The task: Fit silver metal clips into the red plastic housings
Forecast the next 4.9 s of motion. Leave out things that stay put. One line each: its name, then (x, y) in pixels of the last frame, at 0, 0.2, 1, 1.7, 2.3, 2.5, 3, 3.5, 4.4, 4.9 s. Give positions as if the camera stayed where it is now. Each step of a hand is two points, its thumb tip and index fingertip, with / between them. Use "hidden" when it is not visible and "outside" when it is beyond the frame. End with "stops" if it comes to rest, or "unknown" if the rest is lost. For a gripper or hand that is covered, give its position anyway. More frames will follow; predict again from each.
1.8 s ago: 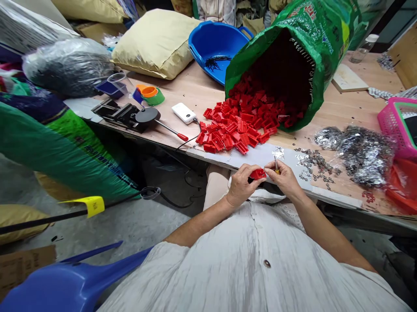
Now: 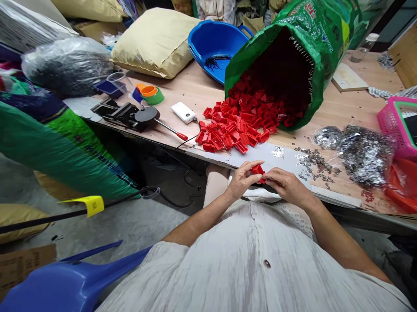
left hand: (262, 176)/(263, 163) (260, 175)/(264, 161) (265, 178)/(265, 165) (261, 171)/(266, 161) (261, 170)/(266, 162) (261, 170)/(265, 161) (264, 172)/(260, 164) (253, 166)/(254, 169) (250, 165)/(253, 168) (248, 165)/(251, 169)
right hand: (267, 181)/(259, 180) (267, 180)/(262, 181) (268, 180)/(271, 178) (270, 172)/(265, 169) (268, 173)/(264, 172) (267, 173)/(263, 174) (271, 175)/(267, 169) (263, 178)/(256, 168) (266, 169)/(260, 157) (276, 156)/(271, 143)

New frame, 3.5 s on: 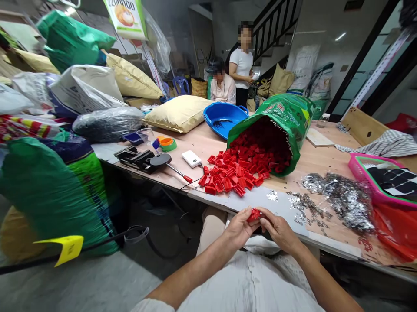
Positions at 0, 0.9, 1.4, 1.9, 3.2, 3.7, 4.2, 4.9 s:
red plastic housing: (254, 215) (252, 215) (251, 214) (251, 210) (254, 228) hidden hidden hidden
left hand: (252, 207)/(253, 211) (249, 207)/(253, 210) (247, 207)/(251, 210) (248, 204)/(252, 206) (254, 219)/(251, 225) (251, 225)/(244, 221) (254, 225)/(252, 224) (244, 197)/(241, 182)
right hand: (262, 219)/(255, 210) (264, 211)/(258, 199) (271, 198)/(266, 186) (264, 211)/(258, 199) (271, 213)/(265, 211) (292, 189)/(289, 185) (290, 190)/(289, 190) (293, 193)/(292, 194)

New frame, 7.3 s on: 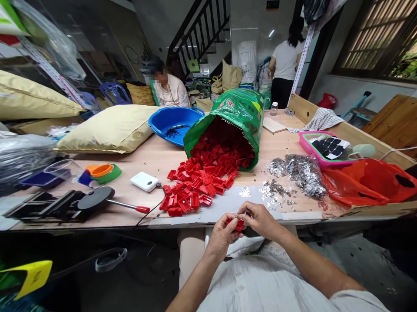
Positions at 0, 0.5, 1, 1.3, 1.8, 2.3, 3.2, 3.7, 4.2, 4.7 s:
red plastic housing: (237, 224) (229, 212) (232, 218) (234, 220) (233, 222) (241, 232) (227, 223) (225, 225) (223, 214) (230, 211)
small thin screwdriver: hidden hidden (247, 214) (251, 211) (256, 207) (249, 217) (252, 199) hidden hidden hidden
left hand: (238, 218)/(238, 221) (238, 217)/(232, 206) (242, 222)/(234, 209) (242, 225)/(237, 212) (242, 225)/(234, 214) (247, 232)/(245, 223) (233, 227)/(226, 220) (232, 228)/(226, 219) (227, 217)/(221, 203) (234, 216)/(231, 202)
right hand: (240, 216)/(239, 217) (245, 208)/(244, 207) (242, 214)/(241, 215) (242, 217)/(239, 218) (247, 212)/(246, 212) (243, 227)/(248, 223) (247, 203)/(247, 202) (244, 191)/(243, 192) (242, 191)/(242, 190) (234, 213)/(238, 209)

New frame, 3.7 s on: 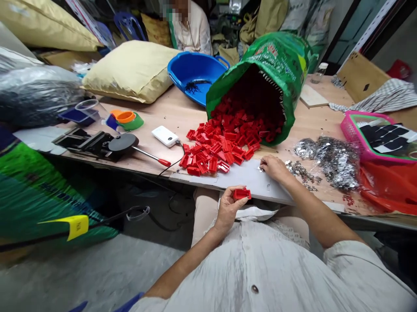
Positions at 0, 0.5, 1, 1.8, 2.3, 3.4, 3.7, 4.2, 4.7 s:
red plastic housing: (242, 194) (242, 184) (250, 183) (252, 187) (252, 191) (249, 184) (250, 184) (250, 183) (248, 187)
small thin screwdriver: hidden hidden hidden hidden hidden (266, 189) (264, 190) (257, 190) (269, 191)
left hand: (248, 199)/(243, 189) (246, 188)/(240, 173) (255, 189)/(253, 174) (252, 186)/(253, 175) (255, 189)/(257, 179) (254, 192)/(256, 179) (255, 192)/(257, 180) (255, 190)/(256, 182) (257, 194)/(254, 184)
right hand: (262, 166)/(261, 166) (263, 165)/(263, 165) (254, 186)/(257, 182) (261, 195)/(254, 196) (260, 199)/(257, 201) (263, 191)/(258, 188) (262, 191)/(257, 189) (259, 191)/(255, 191) (268, 193)/(263, 188)

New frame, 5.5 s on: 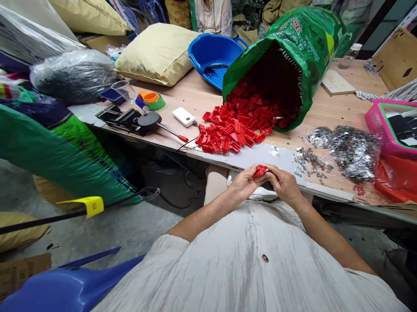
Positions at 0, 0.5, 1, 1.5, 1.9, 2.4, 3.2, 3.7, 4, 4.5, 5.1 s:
red plastic housing: (260, 172) (253, 180) hidden hidden hidden hidden hidden hidden hidden hidden hidden
red plastic housing: hidden hidden (235, 148) (248, 169) (256, 168) (257, 168) (259, 173) (259, 173) (260, 179) (259, 179) (250, 166)
small thin screwdriver: hidden hidden hidden hidden hidden hidden hidden hidden (271, 169) (271, 172) (271, 156)
left hand: (256, 164)/(260, 167) (254, 173)/(252, 177) (252, 178)/(250, 178) (250, 171)/(251, 164) (258, 171)/(256, 163) (260, 173)/(257, 164) (259, 177)/(263, 167) (259, 178)/(264, 168) (260, 181)/(266, 174) (260, 184)/(263, 176) (250, 168)/(249, 159)
right hand: (267, 174)/(262, 166) (264, 167)/(260, 164) (241, 154)/(237, 149) (248, 169)/(249, 172) (298, 161)/(296, 159) (291, 160)/(290, 159) (267, 171)/(263, 171) (268, 171)/(270, 171) (262, 176)/(268, 174) (265, 179)/(267, 178) (271, 151)/(270, 151)

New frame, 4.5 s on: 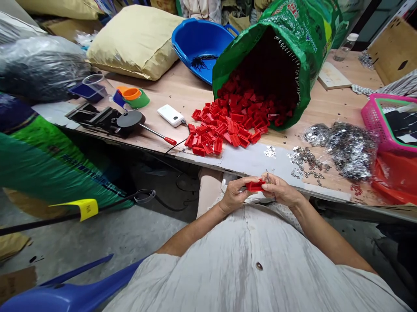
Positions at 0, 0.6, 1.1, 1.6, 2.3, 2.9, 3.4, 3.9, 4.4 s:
red plastic housing: (255, 185) (245, 171) (245, 172) (246, 175) (250, 168) (253, 171) (250, 167) stops
small thin screwdriver: (268, 177) (267, 158) (267, 146) hidden hidden hidden (267, 173) (263, 173) (258, 174)
left hand: (256, 191)/(260, 182) (246, 174)/(244, 163) (246, 174)/(244, 163) (246, 174)/(246, 165) (252, 170)/(250, 157) (254, 173)/(255, 160) (255, 175)/(256, 163) (255, 175)/(259, 164) (256, 176)/(256, 167)
right hand: (262, 186)/(264, 183) (267, 151)/(266, 152) (268, 151)/(263, 149) (271, 161)/(266, 160) (262, 172)/(260, 172) (262, 178)/(261, 173) (263, 175)/(258, 171) (262, 175)/(257, 174) (259, 175)/(255, 174)

